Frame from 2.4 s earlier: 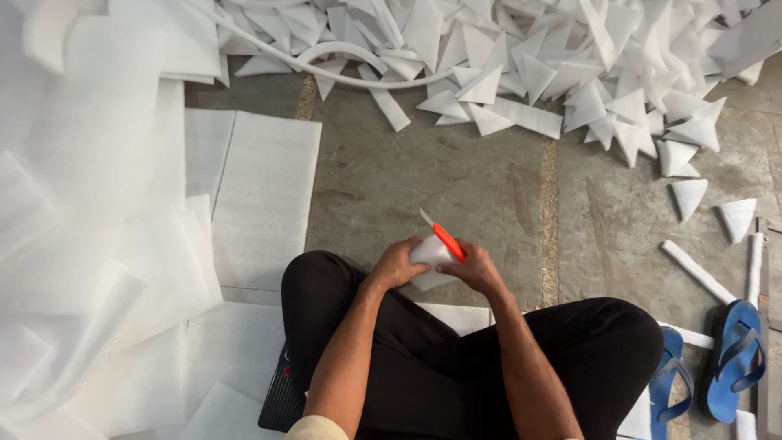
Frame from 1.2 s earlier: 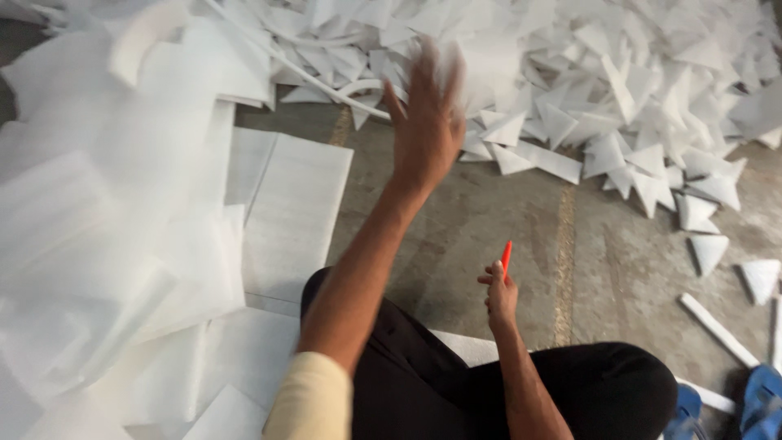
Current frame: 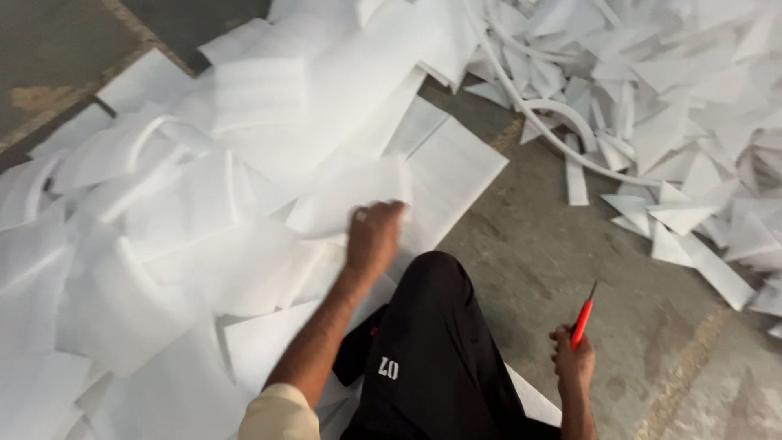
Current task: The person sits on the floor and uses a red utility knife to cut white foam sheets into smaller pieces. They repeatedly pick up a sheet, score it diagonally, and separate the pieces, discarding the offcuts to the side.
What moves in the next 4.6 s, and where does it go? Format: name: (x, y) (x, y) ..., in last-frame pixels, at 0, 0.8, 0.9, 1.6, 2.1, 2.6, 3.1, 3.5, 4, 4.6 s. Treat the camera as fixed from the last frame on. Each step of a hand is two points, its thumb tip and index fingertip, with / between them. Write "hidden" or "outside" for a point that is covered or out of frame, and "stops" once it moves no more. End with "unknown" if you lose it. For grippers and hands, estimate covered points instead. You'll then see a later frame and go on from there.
red utility knife: (583, 320) (630, 324) (651, 328) (739, 394) (598, 326) (658, 353) (721, 385) (636, 352) (632, 350) (634, 339)
white foam square: (352, 198) (553, 299) (564, 299) (663, 338) (509, 353) (559, 362) (603, 374) (526, 348) (525, 341) (370, 205)
white foam square: hidden (378, 286) (388, 296) (413, 304) (535, 284) (584, 285) (624, 296) (550, 289) (588, 302) (423, 224)
white foam square: hidden hidden hidden hidden (394, 264) (453, 294) (409, 268) (437, 233) (565, 276) (445, 235)
left hand: (394, 219)/(401, 208) (521, 352)/(540, 310) (486, 311)/(493, 258) (477, 272)/(455, 256) (583, 264)/(573, 260) (537, 262)/(506, 260) (491, 267)/(481, 259) (529, 218)/(527, 214) (556, 319)/(572, 260) (417, 249)/(401, 225)
right hand: (560, 330)/(561, 329) (588, 324)/(596, 316) (603, 324)/(610, 318) (692, 377)/(677, 365) (560, 340)/(567, 322) (615, 355)/(620, 346) (673, 381)/(684, 373) (598, 359)/(607, 333) (592, 342)/(612, 336) (598, 327)/(600, 322)

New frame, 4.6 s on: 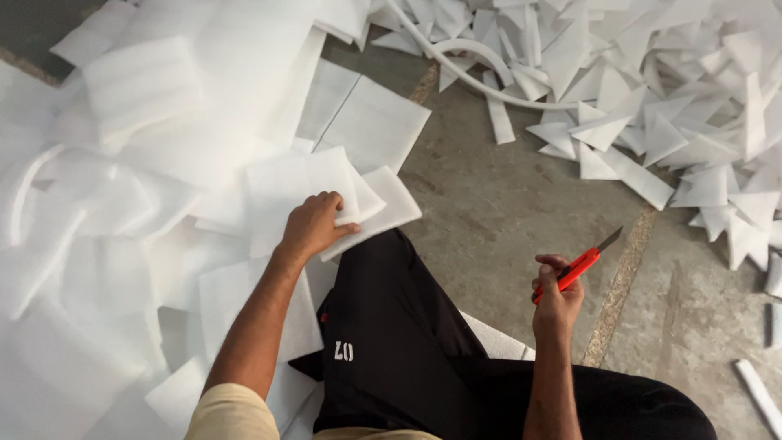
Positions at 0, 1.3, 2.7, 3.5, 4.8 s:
red utility knife: (577, 269) (567, 265) (517, 258) (476, 180) (493, 282)
white foam square: (299, 196) (408, 87) (475, 219) (474, 217) (470, 207)
white foam square: (364, 202) hidden (347, 154) stops
white foam square: (389, 208) hidden (296, 150) stops
left hand: (359, 230)/(338, 209) (347, 132)/(329, 98) (451, 251)/(449, 203) (456, 250)/(456, 200) (465, 257)/(466, 210)
right hand: (544, 266)/(545, 260) (545, 265)/(541, 257) (508, 277)/(521, 258) (477, 202)/(481, 177) (498, 310)/(502, 282)

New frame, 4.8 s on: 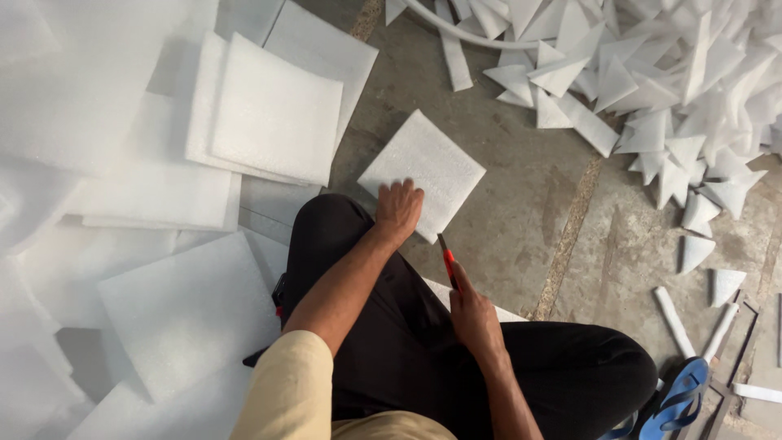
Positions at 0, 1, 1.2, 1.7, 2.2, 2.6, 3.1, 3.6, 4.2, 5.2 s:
red utility knife: (450, 263) (428, 137) (432, 172) (443, 275) (433, 163) (431, 164) (441, 277) (436, 179) (433, 167) (491, 238)
white foam square: (423, 174) (426, 183) (427, 183) (432, 186) (427, 184) (427, 183) (429, 182) (427, 187) (427, 185) (438, 239)
left hand: (418, 229)/(419, 177) (413, 224)/(409, 165) (415, 221)/(411, 164) (420, 221)/(407, 173) (418, 219)/(409, 168) (418, 218)/(409, 167) (412, 199)/(408, 174) (418, 217)/(415, 169) (418, 216)/(415, 167) (414, 225)/(405, 199)
right hand: (454, 293)/(458, 262) (432, 156)/(431, 131) (437, 188)/(435, 168) (446, 303)/(447, 272) (435, 188)/(440, 159) (434, 183)/(435, 158) (447, 303)/(447, 273) (438, 203)/(444, 176) (436, 188)/(440, 166) (473, 251)/(469, 249)

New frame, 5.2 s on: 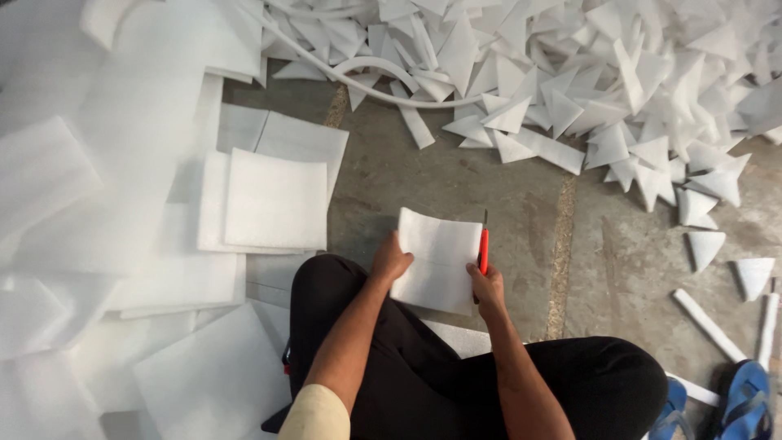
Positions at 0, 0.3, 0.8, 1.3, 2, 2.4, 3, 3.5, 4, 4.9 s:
red utility knife: (484, 249) (457, 252) (462, 252) (442, 278) (474, 253) (467, 258) (497, 250) (474, 254) (467, 259) (515, 254)
white foam square: (436, 260) (426, 261) (431, 258) (426, 281) (404, 244) (445, 289) hidden hidden hidden hidden
white foam square: (276, 200) (276, 200) (276, 200) (276, 200) (276, 200) (276, 200) (276, 200) (278, 200) (302, 196) (449, 273)
left hand: (411, 252)/(399, 231) (431, 250)/(419, 235) (418, 252)/(419, 238) (426, 269)/(428, 252) (408, 251)/(396, 229) (441, 299)/(439, 259) (443, 50)/outside (297, 210)/(261, 180) (276, 196)/(252, 188) (422, 212)/(433, 226)
right hand: (470, 265)/(467, 265) (446, 265)/(443, 258) (442, 267)/(439, 267) (433, 291)/(439, 273) (452, 270)/(464, 263) (455, 263)/(460, 275) (493, 258)/(481, 259) (459, 261)/(460, 261) (455, 270)/(457, 265) (499, 259)/(484, 255)

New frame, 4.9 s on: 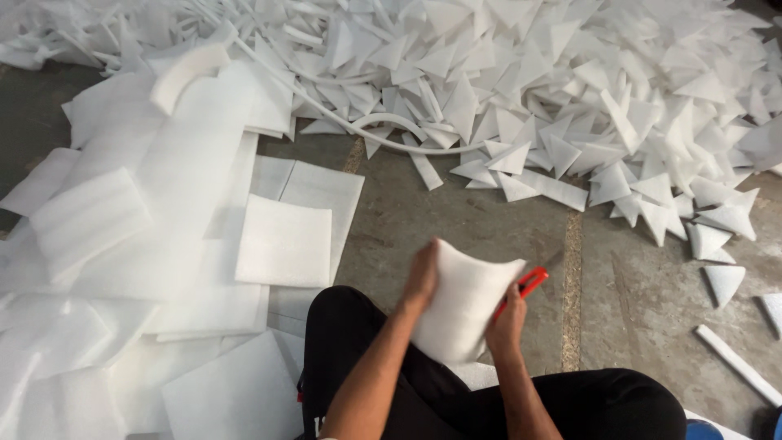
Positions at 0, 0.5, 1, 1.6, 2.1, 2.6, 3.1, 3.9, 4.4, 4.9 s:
red utility knife: (529, 282) (558, 277) (462, 273) (426, 218) (432, 233) (460, 330) (437, 244) (432, 242) (453, 309) (433, 230)
white foam square: (464, 302) (441, 266) (432, 257) (430, 251) stops
left hand: (435, 241)/(446, 255) (388, 254)/(381, 252) (421, 287)/(412, 241) (424, 283)/(415, 237) (424, 282)/(416, 235) (426, 279)/(419, 253) (422, 284)/(417, 239) (423, 278)/(418, 238) (431, 280)/(417, 247) (431, 283)/(416, 240)
right hand: (513, 287)/(499, 284) (535, 273)/(540, 270) (462, 295)/(471, 269) (431, 237)/(430, 213) (439, 248)/(435, 230) (472, 354)/(465, 323) (443, 264)/(443, 240) (435, 252)/(431, 233) (463, 333)/(462, 308) (437, 248)/(438, 225)

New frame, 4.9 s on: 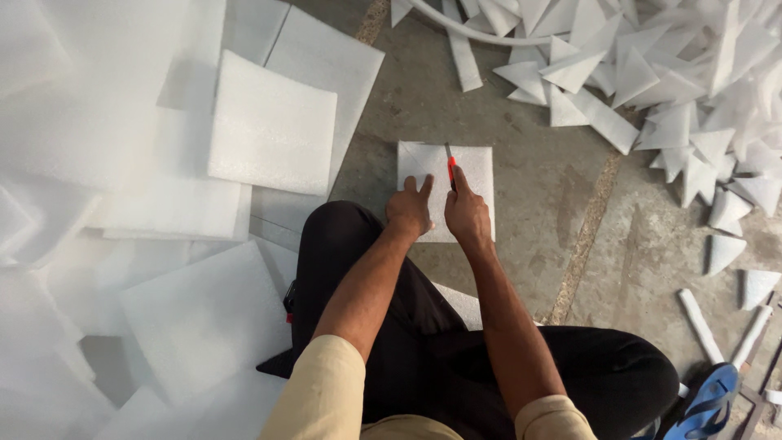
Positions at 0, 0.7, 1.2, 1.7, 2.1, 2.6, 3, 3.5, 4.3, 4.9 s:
red utility knife: (452, 170) (457, 284) (459, 248) (453, 170) (451, 174) (480, 272) (501, 243) (477, 244) (457, 250) (471, 257)
white foam square: (445, 192) (449, 196) (448, 199) (446, 194) (445, 194) (452, 202) (447, 236) (445, 250) (426, 252) (446, 286)
left hand: (432, 227)/(427, 174) (430, 226)/(430, 180) (426, 213)/(438, 182) (426, 214)/(435, 177) (425, 211)/(435, 177) (433, 212)/(444, 190) (415, 224)/(404, 194) (456, 251)/(444, 227) (415, 221)/(418, 210) (436, 289)/(443, 259)
right hand: (453, 193)/(459, 164) (462, 310)/(462, 279) (460, 274)/(468, 244) (455, 195)/(460, 164) (455, 193)/(457, 166) (477, 299)/(493, 276) (490, 256)/(492, 256) (464, 252)/(457, 255) (434, 267)/(441, 265) (448, 283)/(470, 251)

